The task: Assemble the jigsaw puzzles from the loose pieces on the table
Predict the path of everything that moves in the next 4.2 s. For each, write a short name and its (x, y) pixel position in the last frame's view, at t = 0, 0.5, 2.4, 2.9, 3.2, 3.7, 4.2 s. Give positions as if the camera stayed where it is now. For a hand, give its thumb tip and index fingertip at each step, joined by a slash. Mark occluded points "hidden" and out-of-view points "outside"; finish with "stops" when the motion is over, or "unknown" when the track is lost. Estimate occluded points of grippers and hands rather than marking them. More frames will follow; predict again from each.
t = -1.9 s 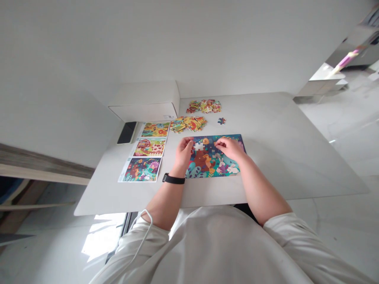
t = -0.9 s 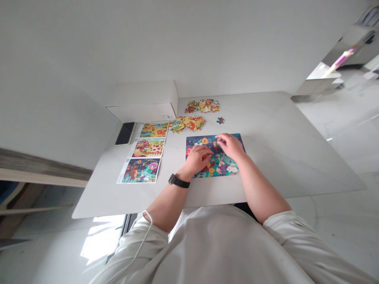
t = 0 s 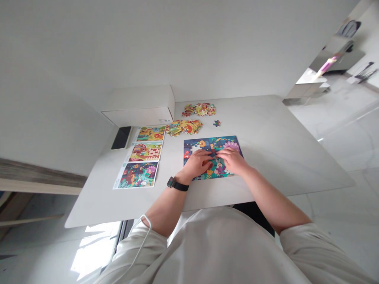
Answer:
blue and red puzzle piece: (217, 123) (217, 123) (215, 123) (204, 141) (202, 142) stops
right hand: (224, 159)/(213, 158) (220, 162)/(213, 159) (216, 125)/(222, 123) (206, 143)/(211, 143) (207, 143)/(209, 143) (207, 149)/(203, 142) (209, 147)/(204, 142)

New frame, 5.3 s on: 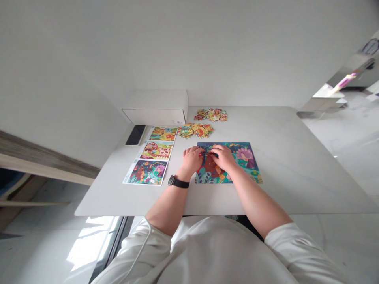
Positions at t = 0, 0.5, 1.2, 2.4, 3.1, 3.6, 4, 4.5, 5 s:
dark blue jigsaw puzzle: (227, 163) (227, 163) (227, 163) (246, 157) (260, 122) (259, 117) (258, 120) stops
left hand: (200, 157)/(205, 152) (201, 157)/(205, 153) (206, 161)/(209, 156) (222, 174)/(224, 162) (244, 136)/(244, 133) (246, 131)/(246, 127) (227, 137)/(227, 130) (184, 136)/(184, 126) (186, 139)/(189, 131)
right hand: (212, 155)/(208, 154) (212, 156)/(208, 155) (212, 160)/(208, 156) (254, 170)/(250, 165) (260, 135)/(262, 131) (260, 129)/(261, 125) (261, 130)/(263, 126) (216, 130)/(214, 123) (194, 139)/(191, 128)

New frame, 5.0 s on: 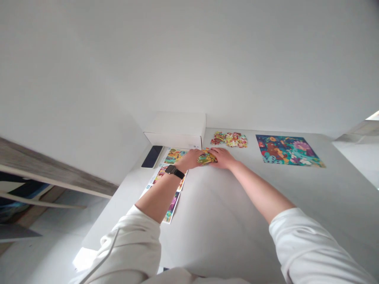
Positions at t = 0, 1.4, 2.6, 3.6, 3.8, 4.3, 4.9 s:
pile of yellow and teal puzzle pieces: (205, 157) (231, 161) (234, 165) (227, 164) stops
left hand: (202, 164)/(206, 155) (227, 164)/(228, 155) (226, 176)/(228, 165) (220, 175)/(221, 170) (220, 176)/(221, 170) stops
right hand: (210, 165)/(207, 152) (247, 167)/(243, 158) (256, 171)/(255, 162) (253, 171)/(253, 161) (251, 169)/(251, 159) (252, 169)/(251, 157) (269, 165)/(261, 153)

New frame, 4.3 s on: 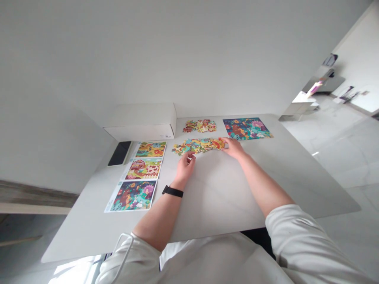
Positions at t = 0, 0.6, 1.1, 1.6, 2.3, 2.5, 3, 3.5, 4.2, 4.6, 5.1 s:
yellow puzzle piece: hidden (230, 140) (236, 141) (224, 141) (214, 144) (208, 143) (203, 142) hidden hidden hidden hidden
red and yellow striped puzzle piece: (220, 144) (220, 144) (220, 144) (220, 144) (220, 144) (220, 144) (220, 144) (220, 142) (224, 149) (225, 164) (220, 184)
left hand: (193, 159)/(195, 154) (194, 159)/(196, 155) (194, 159)/(196, 155) (194, 159)/(196, 155) (202, 163)/(204, 165) (202, 163)/(204, 166) (203, 164)/(203, 168) (203, 164)/(203, 167) (203, 164)/(204, 167) (207, 169)/(209, 167) (216, 184)/(220, 179)
right hand: (222, 149)/(220, 139) (234, 143)/(226, 134) (236, 144)/(235, 134) (221, 145)/(221, 137) (216, 148)/(213, 143) (211, 147)/(207, 142) (210, 146)/(205, 141) (226, 146)/(223, 143) (233, 158)/(225, 151) (232, 168)/(227, 163) (224, 185)/(222, 184)

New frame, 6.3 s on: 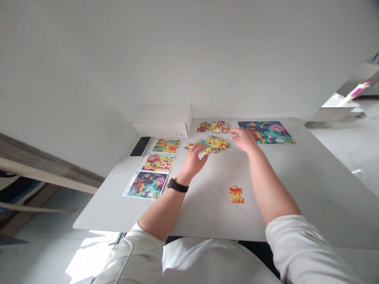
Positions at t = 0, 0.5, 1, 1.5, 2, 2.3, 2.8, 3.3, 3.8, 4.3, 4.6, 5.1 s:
orange corner puzzle piece: hidden hidden hidden hidden hidden hidden hidden (215, 145) (214, 144) (216, 133) (221, 130) (234, 164)
left hand: (207, 155)/(209, 149) (215, 146)/(214, 142) (216, 149)/(215, 140) (206, 141)/(206, 137) (201, 142)/(202, 138) (205, 141)/(206, 136) (214, 153)/(214, 144) (213, 151)/(213, 144) (214, 150)/(210, 143) (213, 132)/(210, 133) (218, 129)/(213, 132) (231, 165)/(222, 160)
right hand: (231, 137)/(228, 134) (222, 146)/(223, 142) (230, 139)/(229, 139) (230, 138)/(230, 138) (231, 137)/(231, 136) (235, 140)/(234, 136) (225, 147)/(223, 142) (221, 146)/(222, 144) (223, 144)/(222, 142) (229, 134)/(225, 136) (229, 132)/(225, 131) (236, 164)/(236, 163)

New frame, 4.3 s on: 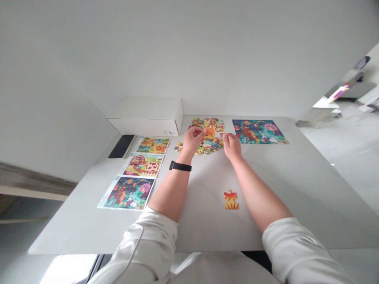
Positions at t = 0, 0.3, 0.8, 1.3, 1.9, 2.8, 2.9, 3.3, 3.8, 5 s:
orange corner puzzle piece: (210, 133) (216, 130) (231, 172) (233, 177) (253, 192) (245, 195) (245, 195) (245, 198) stops
left hand: (206, 132)/(203, 133) (212, 129)/(207, 132) (226, 169)/(217, 163) (225, 177)/(219, 170) (231, 197)/(232, 192) (231, 202)/(237, 200) (231, 202)/(237, 200) (230, 202)/(237, 199) (230, 202)/(235, 198) (216, 169)/(209, 178)
right hand: (223, 134)/(218, 135) (224, 133)/(219, 131) (231, 169)/(231, 166) (232, 175)/(230, 166) (251, 190)/(248, 180) (243, 193)/(242, 188) (243, 193)/(242, 187) (244, 195)/(241, 188) (242, 195)/(239, 192) (227, 157)/(227, 159)

